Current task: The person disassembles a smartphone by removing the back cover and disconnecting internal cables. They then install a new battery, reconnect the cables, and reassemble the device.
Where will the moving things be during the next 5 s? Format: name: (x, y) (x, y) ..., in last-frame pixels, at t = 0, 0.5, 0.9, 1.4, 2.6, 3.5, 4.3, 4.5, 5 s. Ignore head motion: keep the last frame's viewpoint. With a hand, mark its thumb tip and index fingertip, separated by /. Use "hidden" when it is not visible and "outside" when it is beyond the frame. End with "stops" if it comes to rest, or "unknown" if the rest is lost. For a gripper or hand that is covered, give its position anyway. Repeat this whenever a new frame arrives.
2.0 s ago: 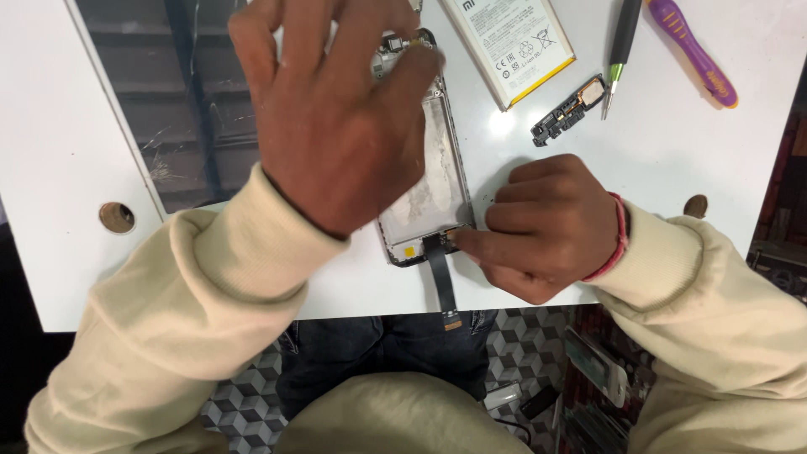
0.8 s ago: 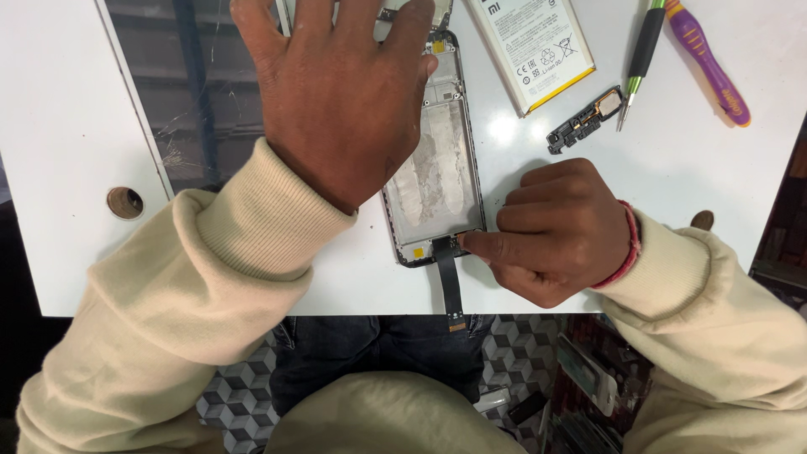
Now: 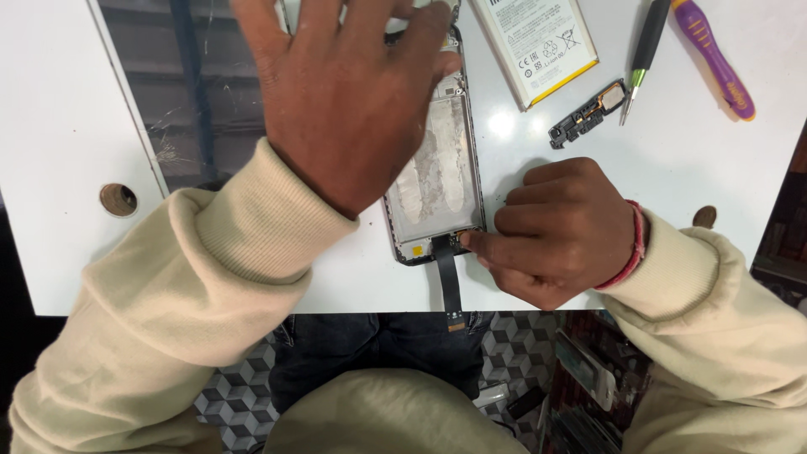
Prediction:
opened smartphone frame: (429, 151) (429, 151) (437, 162) (435, 172) (434, 238) stops
phone motherboard: (408, 4) (408, 4) (408, 4) (408, 4) (408, 4) (409, 32) (448, 66) (479, 131) (444, 146)
left hand: (430, 68)/(419, 23) (411, 68)/(436, 67) (418, 76)/(434, 78) (458, 91)/(441, 48) (376, 59)/(427, 29) (381, 59)/outside (433, 50)/(435, 17) (456, 100)/(478, 37) (402, 96)/(444, 73)
right hand: (501, 240)/(475, 242) (505, 243)/(473, 240) (499, 240)/(479, 240) (490, 254)/(475, 245) (521, 130)/(503, 120) (560, 87)/(524, 70) (535, 81)/(538, 34) (487, 102)/(521, 48) (435, 166)/(449, 96)

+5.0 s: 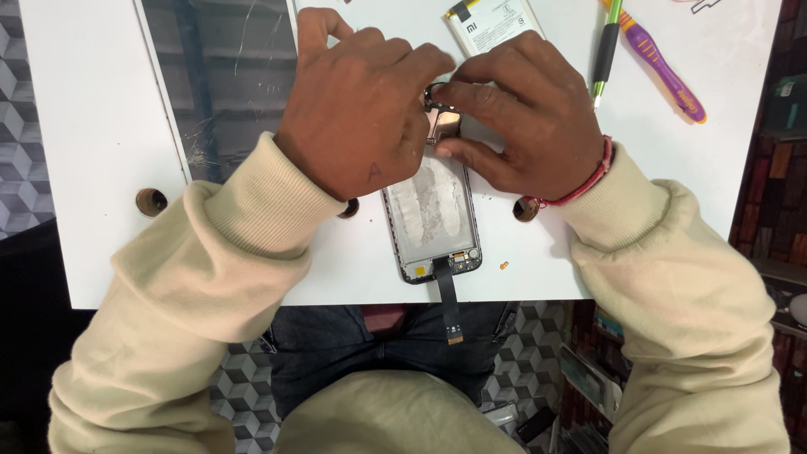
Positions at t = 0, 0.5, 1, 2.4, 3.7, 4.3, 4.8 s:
opened smartphone frame: (427, 184) (427, 184) (436, 186) (442, 188) (441, 196) stops
left hand: (400, 99)/(432, 79) (384, 95)/(412, 82) (380, 93)/(417, 70) (409, 130)/(428, 85) (414, 114)/(405, 115) (424, 96)/(407, 100) (407, 101)/(410, 107)
right hand: (428, 153)/(436, 92) (442, 149)/(438, 89) (459, 138)/(448, 87) (454, 148)/(437, 116) (499, 111)/(475, 97) (463, 127)/(455, 115) (458, 130)/(453, 117)

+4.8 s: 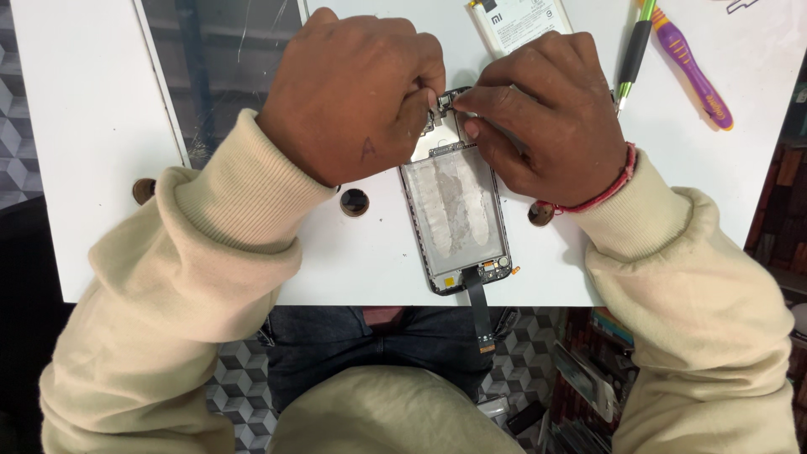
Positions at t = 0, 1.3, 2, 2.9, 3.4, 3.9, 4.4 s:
left hand: (417, 89)/(420, 95) (407, 83)/(424, 77) (414, 75)/(433, 62) outside outside outside outside
right hand: (469, 122)/(465, 107) (472, 121)/(452, 112) (538, 78)/(518, 66) (444, 154)/(483, 83) (645, 10)/outside outside (554, 48)/outside

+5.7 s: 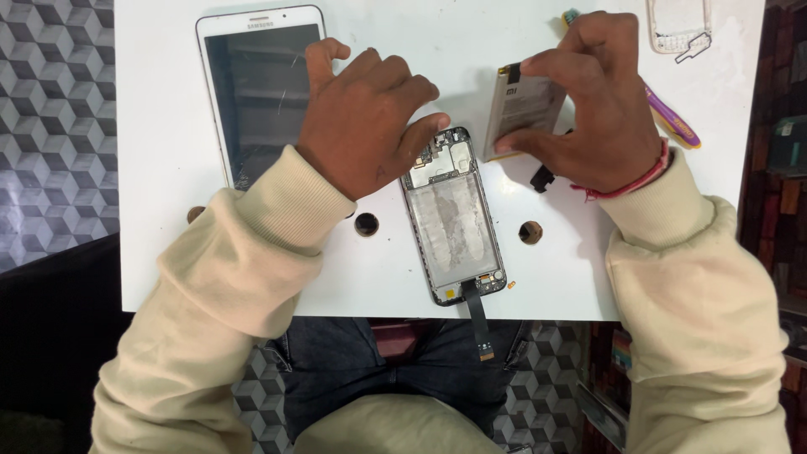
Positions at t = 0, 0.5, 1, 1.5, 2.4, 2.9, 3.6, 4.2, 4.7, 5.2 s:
white Mi battery: (523, 111) (495, 165) (454, 235) stops
left hand: (440, 119)/(426, 102) (434, 122)/(422, 107) (430, 120)/(415, 107) (430, 120)/(414, 106) (428, 118)/(411, 104) (429, 128)/(420, 108) (439, 170)/(446, 134) (443, 175)/(444, 132) (436, 174)/(444, 130) (437, 170)/(445, 133)
right hand: (497, 147)/(536, 67) (508, 143)/(508, 106) (460, 210)/(442, 184) (461, 191)/(456, 173) (466, 186)/(452, 175) (466, 190)/(450, 174) (468, 190)/(454, 172) (473, 174)/(461, 161) (482, 152)/(469, 143) (478, 174)/(471, 166)

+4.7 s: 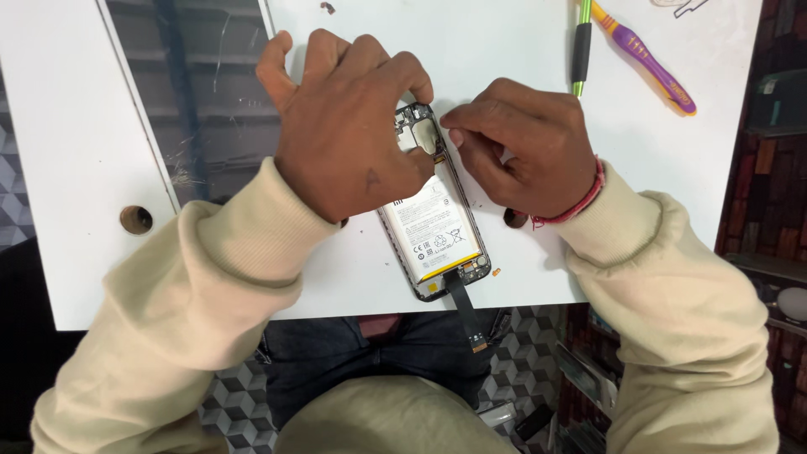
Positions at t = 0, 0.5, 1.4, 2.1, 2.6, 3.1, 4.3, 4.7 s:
left hand: (412, 155)/(420, 104) (413, 151)/(422, 107) (409, 145)/(422, 106) (422, 169)/(430, 85) (428, 194)/(432, 103) (424, 170)/(459, 71) (415, 172)/(442, 112) (409, 165)/(437, 111)
right hand: (464, 130)/(450, 121) (461, 158)/(452, 150) (441, 229)/(428, 207) (454, 228)/(446, 241) (475, 267)/(487, 278) (439, 187)/(437, 180) (440, 179)/(431, 170) (452, 192)/(426, 168)

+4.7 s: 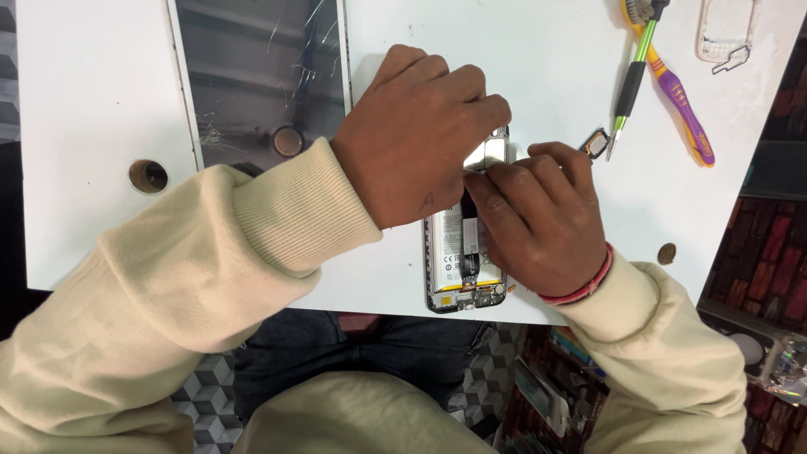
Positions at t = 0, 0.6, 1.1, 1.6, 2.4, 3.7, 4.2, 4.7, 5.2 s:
left hand: (447, 165)/(490, 117) (443, 166)/(478, 132) (446, 158)/(483, 129) (447, 159)/(479, 130) (436, 166)/(480, 126) (450, 163)/(470, 126) stops
right hand: (488, 199)/(470, 172) (483, 188)/(467, 167) (482, 197)/(458, 178) (450, 253)/(464, 175) (453, 234)/(491, 204) (452, 216)/(465, 177) (450, 214)/(466, 170) (453, 212)/(467, 169) (453, 216)/(473, 190)

